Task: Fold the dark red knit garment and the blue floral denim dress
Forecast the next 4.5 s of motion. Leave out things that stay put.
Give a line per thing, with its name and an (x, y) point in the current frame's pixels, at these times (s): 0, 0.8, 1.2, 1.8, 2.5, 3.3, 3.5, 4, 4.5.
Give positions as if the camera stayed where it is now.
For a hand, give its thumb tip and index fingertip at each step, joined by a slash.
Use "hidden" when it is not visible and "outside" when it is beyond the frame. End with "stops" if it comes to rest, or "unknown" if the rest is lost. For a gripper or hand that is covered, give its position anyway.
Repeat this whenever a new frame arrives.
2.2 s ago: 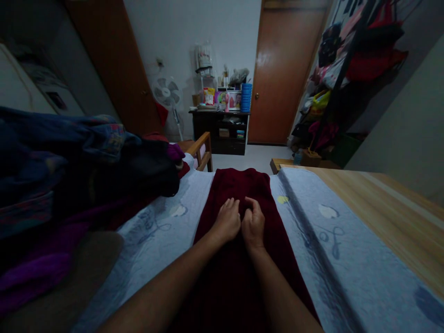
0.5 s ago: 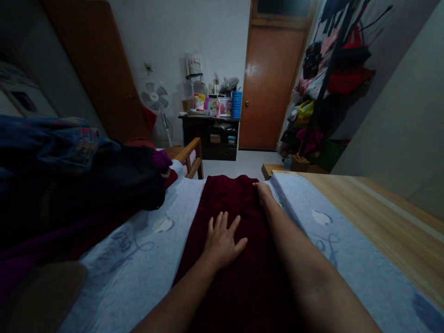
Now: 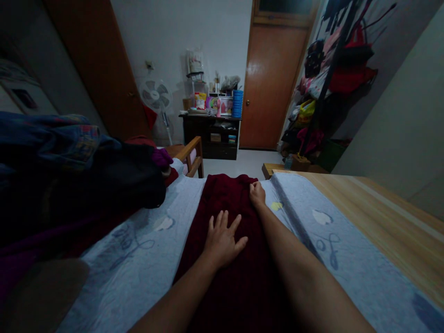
left hand: (247, 238)/(240, 216) (247, 238)/(241, 216) (247, 239)/(240, 217) (247, 238)/(240, 216) (246, 238)/(239, 217) (246, 238)/(239, 217) (246, 238)/(238, 217) (232, 228)/(234, 214) (226, 211)/(217, 198)
right hand: (251, 185)/(250, 185) (252, 189)/(254, 184) (237, 202)/(239, 195) (234, 189)/(233, 183) (216, 197)/(216, 188) (223, 202)/(220, 192) (225, 198)/(223, 187) (242, 229)/(236, 211) (230, 239)/(234, 219)

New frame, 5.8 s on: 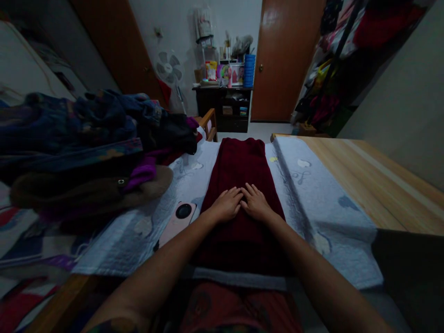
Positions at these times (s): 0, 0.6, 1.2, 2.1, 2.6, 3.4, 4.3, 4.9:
dark red knit garment: (241, 191) (243, 198) (243, 201) (244, 203) (244, 204) (242, 202) stops
left hand: (241, 205)/(245, 195) (239, 246)/(246, 233) (243, 256)/(245, 238) (236, 236)/(245, 226) (236, 233)/(247, 221) (241, 247)/(250, 228) (242, 248)/(251, 232) (238, 248)/(251, 232)
right hand: (241, 201)/(241, 188) (252, 233)/(248, 220) (254, 272)/(253, 259) (257, 259)/(254, 256) (253, 260)/(248, 255) (248, 264)/(246, 261) (274, 253)/(268, 232) (285, 249)/(275, 238)

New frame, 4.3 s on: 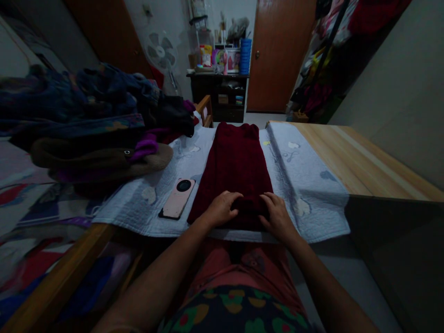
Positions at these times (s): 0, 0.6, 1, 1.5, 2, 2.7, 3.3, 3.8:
left hand: (236, 210)/(244, 198) (233, 210)/(244, 198) (232, 209)/(241, 197) (231, 212)/(241, 204) (230, 229)/(239, 204) (230, 223)/(242, 207) (231, 215)/(239, 205) (236, 229)/(241, 202)
right hand: (263, 213)/(259, 196) (272, 209)/(264, 201) (267, 212)/(257, 201) (256, 216)/(246, 203) (250, 221)/(242, 204) (246, 230)/(239, 201) (248, 226)/(238, 200) (248, 213)/(239, 201)

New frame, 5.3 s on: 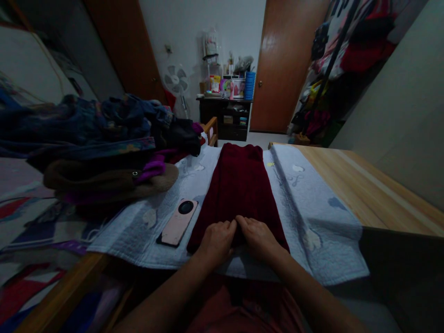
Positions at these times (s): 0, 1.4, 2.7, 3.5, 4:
left hand: (233, 247)/(237, 228) (230, 238)/(244, 223) (228, 236)/(244, 220) (227, 238)/(244, 222) (228, 228)/(245, 213)
right hand: (243, 238)/(235, 225) (229, 174)/(224, 178) (235, 173)/(231, 175) (250, 184)/(246, 183) (253, 187)/(249, 187)

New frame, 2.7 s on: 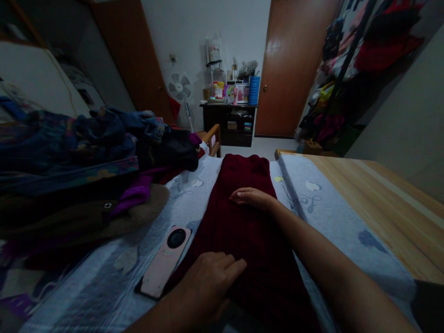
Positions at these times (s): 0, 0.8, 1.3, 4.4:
dark red knit garment: (241, 226) (244, 227) (245, 227) (245, 177)
left hand: (224, 297)/(246, 270) (223, 301)/(246, 275) (223, 289)/(248, 264) (228, 156)/(216, 146)
right hand: (236, 196)/(232, 197) (255, 211)/(250, 208) (258, 215)/(253, 215) (265, 166)/(262, 166)

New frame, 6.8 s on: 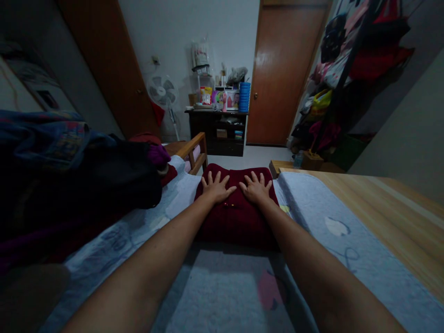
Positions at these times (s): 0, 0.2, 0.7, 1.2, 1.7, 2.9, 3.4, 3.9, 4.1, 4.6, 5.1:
dark red knit garment: (236, 206) (235, 206) (235, 208) (236, 207) (236, 206) (235, 207) (236, 207) (238, 209) (238, 232) outside outside
left hand: (237, 187)/(229, 176) (237, 189)/(229, 179) (237, 190)/(229, 181) (234, 187)/(229, 180) (236, 214)/(235, 200) unknown
right hand: (239, 182)/(244, 176) (240, 185)/(245, 178) (239, 187)/(245, 179) (242, 186)/(244, 181) (242, 205)/(243, 196) (265, 192)/(259, 195) unknown

